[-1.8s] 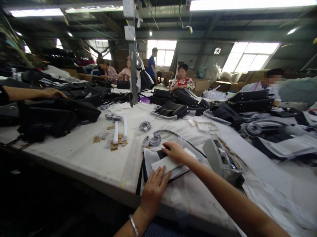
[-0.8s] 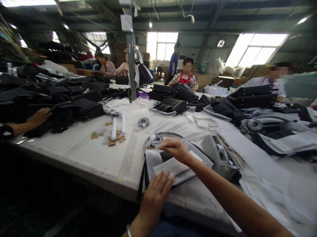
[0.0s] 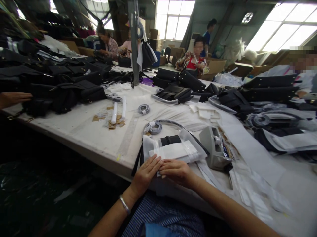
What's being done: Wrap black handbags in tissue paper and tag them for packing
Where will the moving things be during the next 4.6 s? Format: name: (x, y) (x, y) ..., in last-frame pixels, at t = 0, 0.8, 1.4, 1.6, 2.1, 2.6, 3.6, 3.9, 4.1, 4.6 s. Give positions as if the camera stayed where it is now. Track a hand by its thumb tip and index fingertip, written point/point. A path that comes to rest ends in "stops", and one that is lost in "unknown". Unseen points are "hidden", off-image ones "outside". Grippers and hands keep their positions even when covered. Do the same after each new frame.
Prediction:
black handbag wrapped in white tissue: (170, 150) (161, 152) (167, 152) stops
small translucent strip: hidden hidden hidden hidden hidden hidden (153, 184) (153, 189) (152, 192) (156, 163)
left hand: (157, 171)/(163, 162) (150, 164)/(157, 158) (150, 165)/(157, 158) (150, 165)/(157, 158) (150, 164)/(158, 158) (151, 165)/(157, 158) (151, 164)/(158, 157) (151, 164)/(158, 158) (150, 164)/(158, 158) (150, 164)/(156, 160)

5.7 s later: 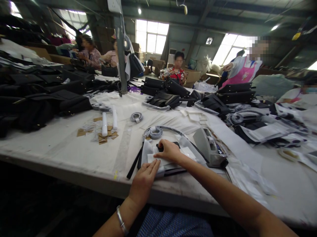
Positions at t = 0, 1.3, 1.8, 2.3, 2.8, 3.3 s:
black handbag wrapped in white tissue: (167, 158) (172, 157) (171, 158) (174, 157) (171, 157) (168, 157)
right hand: (155, 156)/(160, 148) (216, 142)/(216, 145) (220, 139)/(216, 145) (239, 157)/(230, 156) (227, 167)/(226, 170) (165, 158)/(165, 159)

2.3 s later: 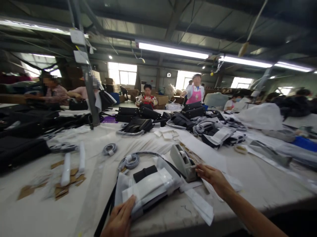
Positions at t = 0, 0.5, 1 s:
black handbag wrapped in white tissue: (148, 186) (147, 186) (141, 187)
right hand: (198, 165)/(195, 166) (197, 177)/(198, 180) (136, 190)/(137, 192)

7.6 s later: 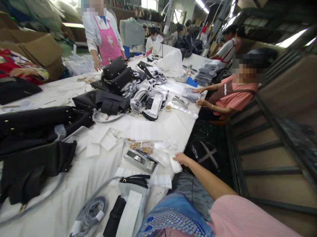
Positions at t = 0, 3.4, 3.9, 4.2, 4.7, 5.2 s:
black handbag wrapped in white tissue: hidden (115, 226) (127, 227) (128, 228) (130, 233) (127, 228)
right hand: (171, 157)/(172, 158) (125, 190)/(122, 195) (138, 197)/(130, 192) (137, 195)/(132, 178) (139, 196)/(132, 187) (138, 194)/(134, 179)

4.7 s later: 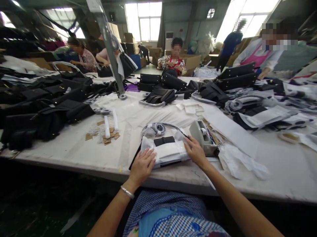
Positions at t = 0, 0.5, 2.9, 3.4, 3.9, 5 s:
black handbag with gold clasp: (160, 97) (160, 97) (160, 97) (160, 97) (167, 85) (147, 173)
left hand: (153, 160)/(155, 151) (144, 149)/(139, 143) unknown
right hand: (185, 144)/(184, 137) (186, 142)/(189, 136) (188, 117)/(185, 117) (162, 103)/(159, 104) (157, 53)/(157, 57) (166, 143)/(164, 142)

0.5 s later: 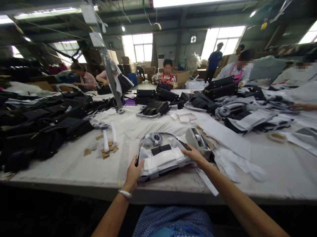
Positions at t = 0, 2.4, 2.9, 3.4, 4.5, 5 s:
black handbag with gold clasp: (156, 109) (156, 109) (155, 109) (160, 99) (147, 185) (151, 169)
right hand: (182, 150)/(185, 144) (181, 126)/(179, 126) (157, 115)/(155, 116) (149, 75)/(150, 79) (163, 152)/(161, 152) (164, 174)/(159, 158)

